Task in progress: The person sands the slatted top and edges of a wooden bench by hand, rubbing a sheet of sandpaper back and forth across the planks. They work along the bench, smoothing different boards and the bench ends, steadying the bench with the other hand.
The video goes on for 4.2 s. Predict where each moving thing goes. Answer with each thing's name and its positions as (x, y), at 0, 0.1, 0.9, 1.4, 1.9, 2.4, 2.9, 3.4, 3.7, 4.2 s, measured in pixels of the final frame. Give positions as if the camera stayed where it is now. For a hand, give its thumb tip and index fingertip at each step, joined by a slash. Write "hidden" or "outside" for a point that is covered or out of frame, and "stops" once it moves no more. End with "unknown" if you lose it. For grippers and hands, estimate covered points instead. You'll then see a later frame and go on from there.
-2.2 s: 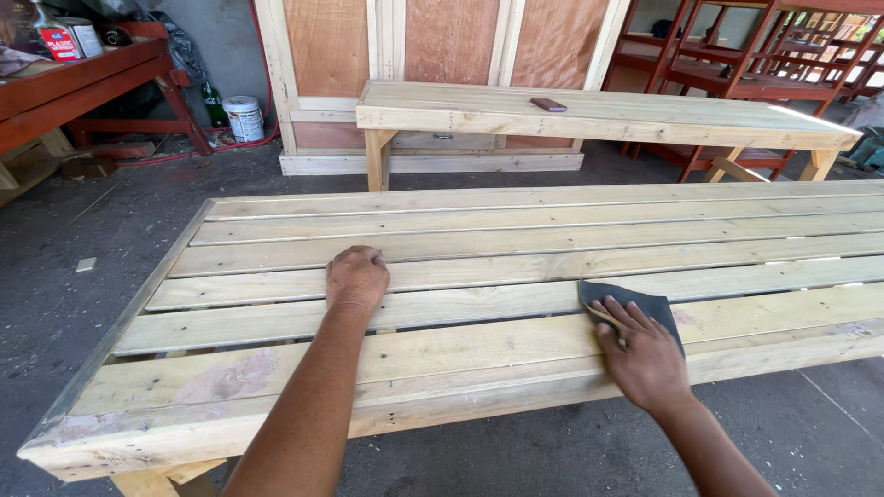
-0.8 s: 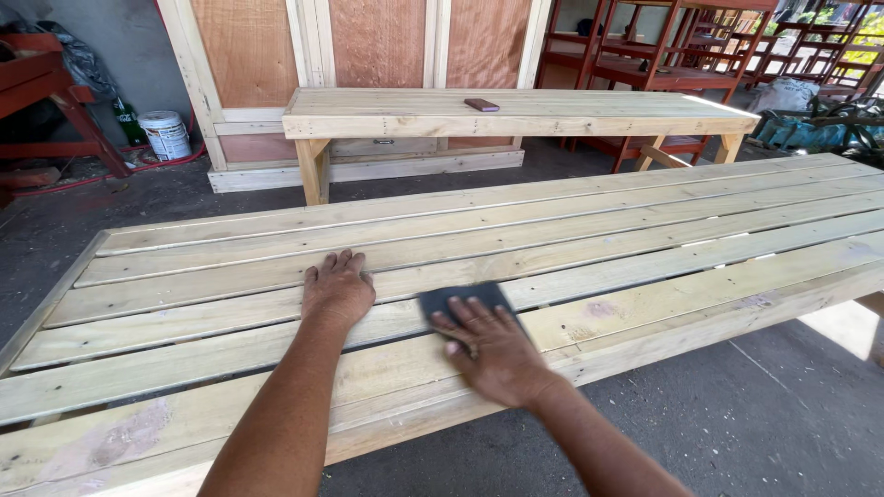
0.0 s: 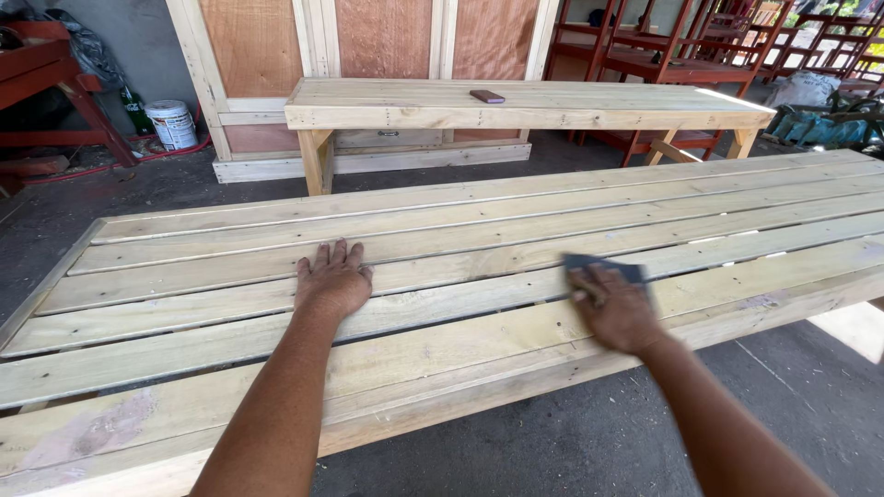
dark gray sandpaper sheet: (608, 282) (628, 283) (456, 310) (603, 291) (597, 291) (601, 302) (602, 293) (597, 290) (589, 287) (587, 291)
left hand: (369, 266)/(359, 243) (370, 266)/(359, 243) (373, 266)/(359, 243) (375, 265)/(360, 242) (373, 267)/(359, 245) (501, 282)/(491, 257) (518, 279)/(509, 256) stops
right hand: (567, 294)/(567, 267) (576, 287)/(584, 260) (446, 345)/(442, 310) (592, 321)/(596, 313) (586, 319)/(590, 320) (586, 330)/(588, 326) (583, 324)/(584, 322) (573, 322)/(575, 321) (569, 317)/(569, 316) (572, 327)/(575, 326)

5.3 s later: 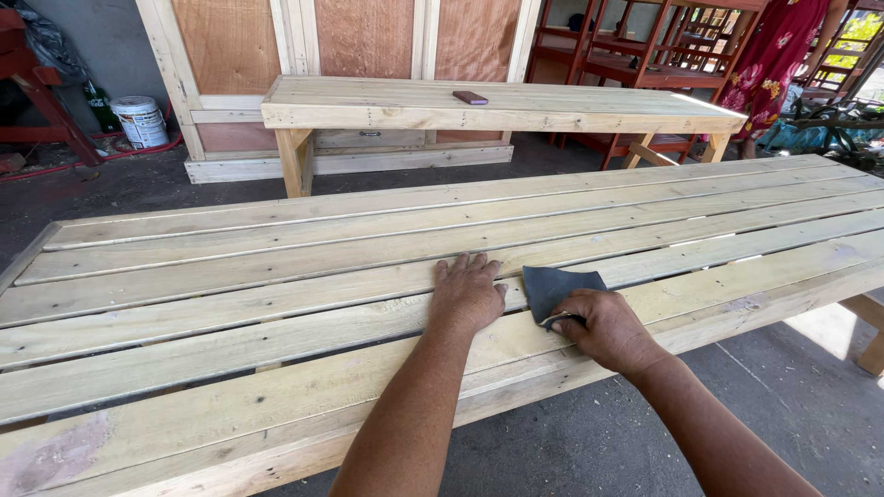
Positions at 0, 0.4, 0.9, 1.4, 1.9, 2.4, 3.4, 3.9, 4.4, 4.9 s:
dark gray sandpaper sheet: (564, 294) (570, 293) (574, 307) (573, 294) (579, 292) (582, 304) (592, 290) (577, 305) (569, 293) (567, 298)
right hand: (559, 333)/(560, 332) (568, 332)/(570, 331) (572, 341)/(571, 337) (573, 332)/(572, 328) (581, 333)/(580, 332) (583, 337)/(582, 335) (584, 330)/(586, 332) (573, 339)/(574, 338) (567, 331)/(569, 330) (567, 341)/(567, 338)

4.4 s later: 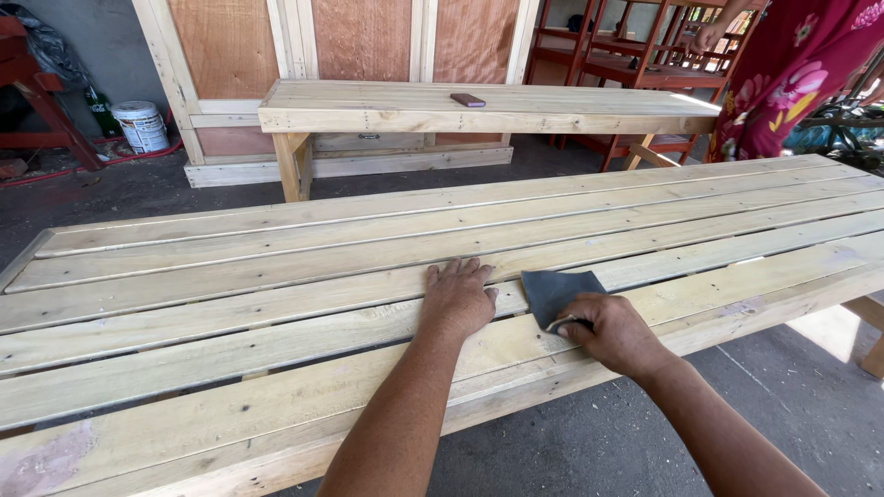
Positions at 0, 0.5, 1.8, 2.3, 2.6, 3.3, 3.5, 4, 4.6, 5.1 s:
dark gray sandpaper sheet: (562, 297) (560, 303) (553, 309) (566, 296) (573, 297) (570, 308) (573, 302) (540, 316) (582, 303) (549, 310)
right hand: (561, 336)/(563, 335) (560, 346)/(560, 343) (560, 346)/(557, 341) (564, 336)/(564, 335) (573, 335)/(576, 333) (571, 339)/(570, 336) (566, 344)/(567, 344) (554, 352)/(555, 352) (567, 346)/(565, 342) (558, 347)/(558, 343)

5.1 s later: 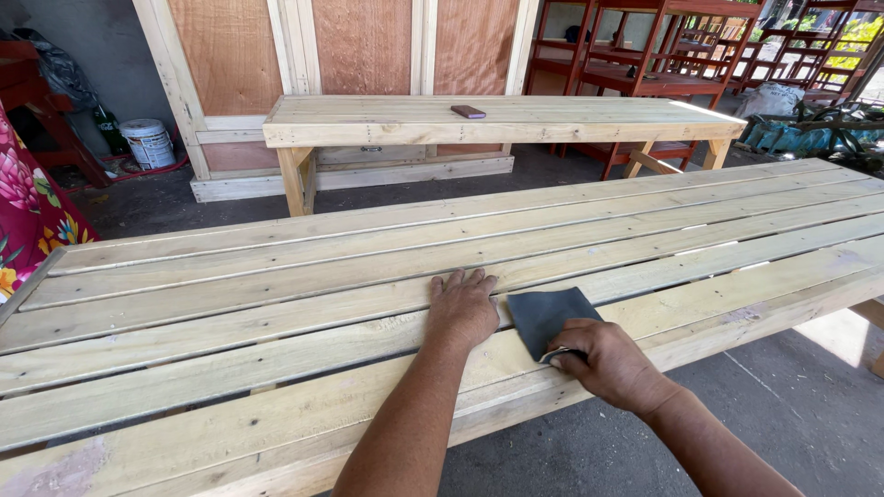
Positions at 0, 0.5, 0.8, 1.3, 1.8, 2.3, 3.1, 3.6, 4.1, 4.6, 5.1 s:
dark gray sandpaper sheet: (552, 320) (557, 317) (545, 326) (567, 314) (628, 287) (629, 280) (609, 292) (599, 287) (595, 286) (588, 287) (590, 295)
left hand: (493, 301)/(493, 279) (494, 298)/(494, 279) (494, 299)/(494, 279) (492, 298)/(492, 279) (534, 307)/(536, 285) (558, 310)/(566, 291) (547, 311)/(562, 291) (541, 318)/(560, 289) (536, 315)/(555, 286) (537, 310)/(549, 280) (539, 307)/(547, 279)
right hand: (563, 356)/(562, 353) (571, 353)/(571, 353) (561, 363)/(561, 361) (576, 347)/(576, 344) (617, 316)/(620, 313) (619, 310)/(621, 306) (604, 322)/(606, 319) (595, 320)/(593, 316) (590, 319)/(591, 318) (580, 327)/(578, 320) (592, 332)/(589, 330)

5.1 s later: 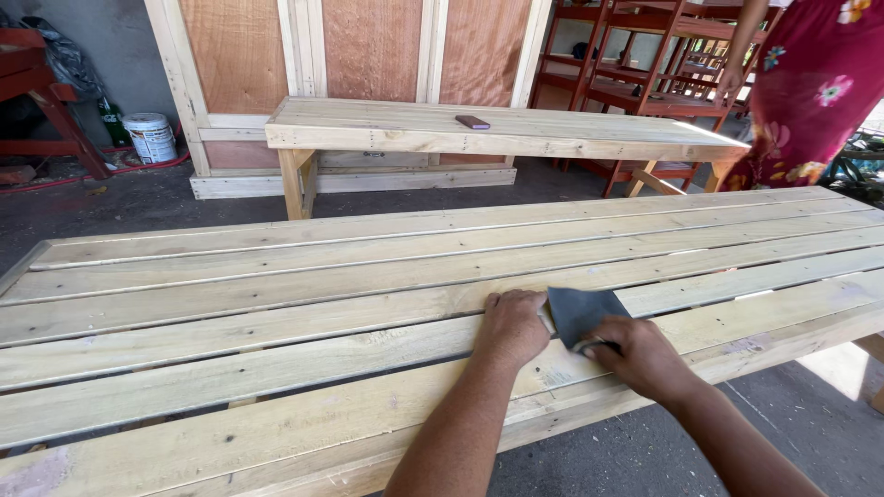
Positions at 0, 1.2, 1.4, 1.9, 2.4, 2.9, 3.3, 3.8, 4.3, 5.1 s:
dark gray sandpaper sheet: (587, 315) (610, 317) (611, 326) (634, 312) (653, 302) (656, 308) (666, 300) (678, 318) (686, 316) (673, 313)
left hand: (534, 326)/(545, 297) (551, 327)/(566, 302) (556, 330)/(569, 303) (554, 328)/(574, 300) (549, 326)/(571, 301) (569, 328)/(590, 302) (567, 327)/(589, 302) (568, 328)/(589, 303) (582, 330)/(606, 307) (585, 330)/(618, 334)
right hand: (588, 354)/(585, 351) (599, 355)/(599, 351) (605, 358)/(605, 354) (618, 345)/(618, 343) (634, 333)/(635, 329) (646, 338)/(646, 335) (653, 330)/(654, 325) (666, 345)/(668, 342) (673, 342)/(675, 335) (662, 340)/(663, 338)

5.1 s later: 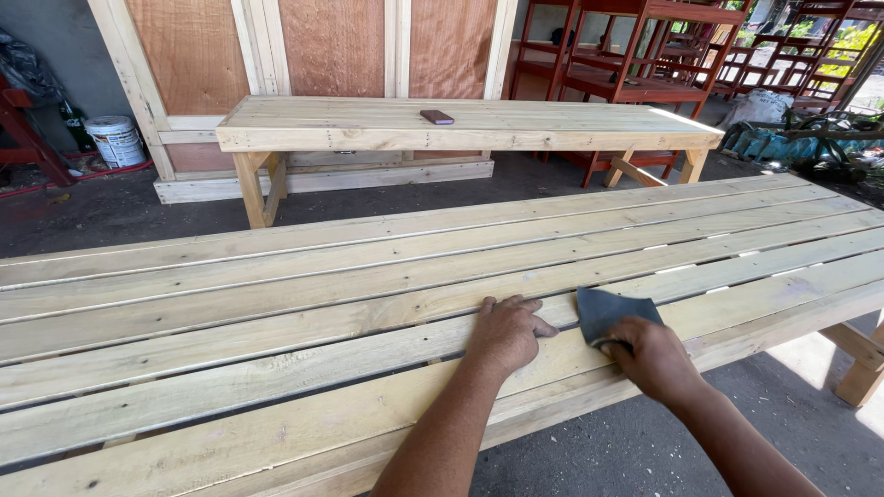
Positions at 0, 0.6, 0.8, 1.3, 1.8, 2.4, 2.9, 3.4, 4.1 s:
dark gray sandpaper sheet: (616, 315) (609, 307) (606, 304) (619, 313) (637, 317) (633, 313) (613, 299) (601, 301) (569, 315)
left hand: (523, 337)/(557, 339) (522, 332)/(555, 339) (520, 332)/(555, 338) (520, 334)/(555, 340) (521, 333)/(554, 340) (521, 332)/(555, 340) (520, 332)/(554, 340) (519, 335)/(550, 340) (513, 316)/(527, 315)
right hand: (605, 343)/(607, 340) (596, 334)/(599, 329) (591, 335)/(594, 330) (601, 341)/(605, 336) (618, 342)/(622, 336) (613, 337)/(617, 331) (596, 330)/(598, 328) (579, 331)/(582, 331) (556, 346)/(556, 343)

